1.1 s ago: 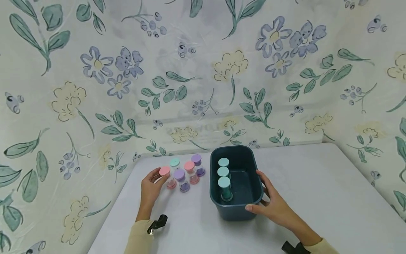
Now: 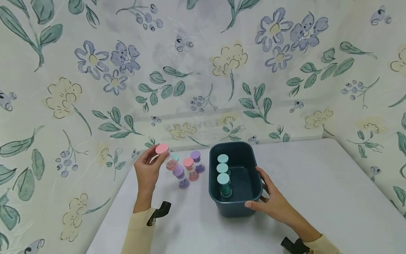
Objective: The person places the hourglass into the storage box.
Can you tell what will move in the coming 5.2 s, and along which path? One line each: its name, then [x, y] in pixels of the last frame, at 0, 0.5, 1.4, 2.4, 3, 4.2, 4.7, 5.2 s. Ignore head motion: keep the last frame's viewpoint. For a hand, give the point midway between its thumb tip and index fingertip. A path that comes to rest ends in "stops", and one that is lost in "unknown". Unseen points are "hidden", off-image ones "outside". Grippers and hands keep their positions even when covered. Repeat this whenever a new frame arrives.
pink hourglass: [167, 157] [185, 148] [221, 151] [233, 158] [236, 163] [241, 182] stops
left hand: [153, 148] [171, 139] [207, 143] [220, 151] [225, 156] [231, 175] stops

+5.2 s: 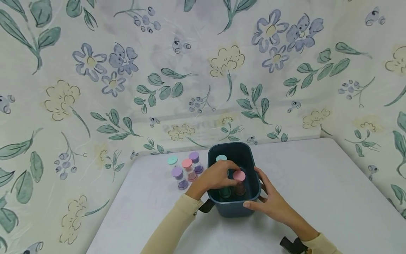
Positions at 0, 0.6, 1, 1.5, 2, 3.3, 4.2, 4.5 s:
purple hourglass: [180, 179] [180, 179] [180, 179] [180, 179] [180, 179] [183, 172] [198, 167] [209, 168]
left hand: [230, 175] [200, 154] [171, 155] [165, 168] [168, 171] [171, 164] [187, 157] [197, 159]

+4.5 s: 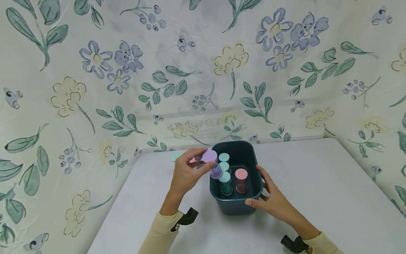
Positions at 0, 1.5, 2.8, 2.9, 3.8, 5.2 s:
purple hourglass: [213, 164] [245, 189] stops
left hand: [201, 156] [234, 185] [235, 189] [234, 189] [201, 162] [180, 160]

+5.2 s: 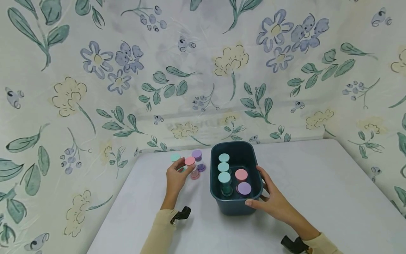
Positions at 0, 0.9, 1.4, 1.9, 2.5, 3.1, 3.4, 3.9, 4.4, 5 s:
pink hourglass: [192, 168] [192, 169] [189, 163] [194, 150] [217, 140] [233, 144] [237, 148] [240, 156] [239, 159] [239, 160]
left hand: [180, 161] [181, 160] [177, 154] [182, 142] [205, 132] [224, 135] [227, 140] [230, 150] [228, 153] [229, 154]

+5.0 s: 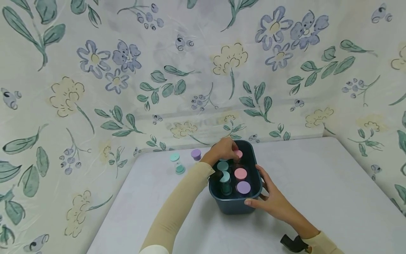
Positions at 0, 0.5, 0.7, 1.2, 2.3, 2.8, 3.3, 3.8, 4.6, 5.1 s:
mint green hourglass: [178, 164] [178, 164] [178, 164] [178, 164] [178, 164] [178, 164] [177, 164] [177, 163] [180, 152] [191, 147]
left hand: [228, 153] [227, 154] [227, 153] [226, 141] [165, 143] [163, 153] [166, 157] [166, 157] [169, 146] [179, 139]

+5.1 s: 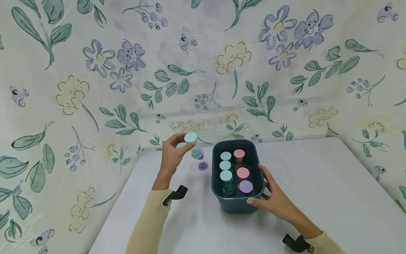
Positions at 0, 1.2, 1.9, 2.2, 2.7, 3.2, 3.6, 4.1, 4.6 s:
mint green hourglass: [194, 145] [232, 149] [240, 152] [241, 155] [241, 159] [241, 163] [243, 166] stops
left hand: [182, 138] [220, 141] [230, 145] [231, 149] [232, 154] [230, 159] [231, 160] [222, 146] [190, 135]

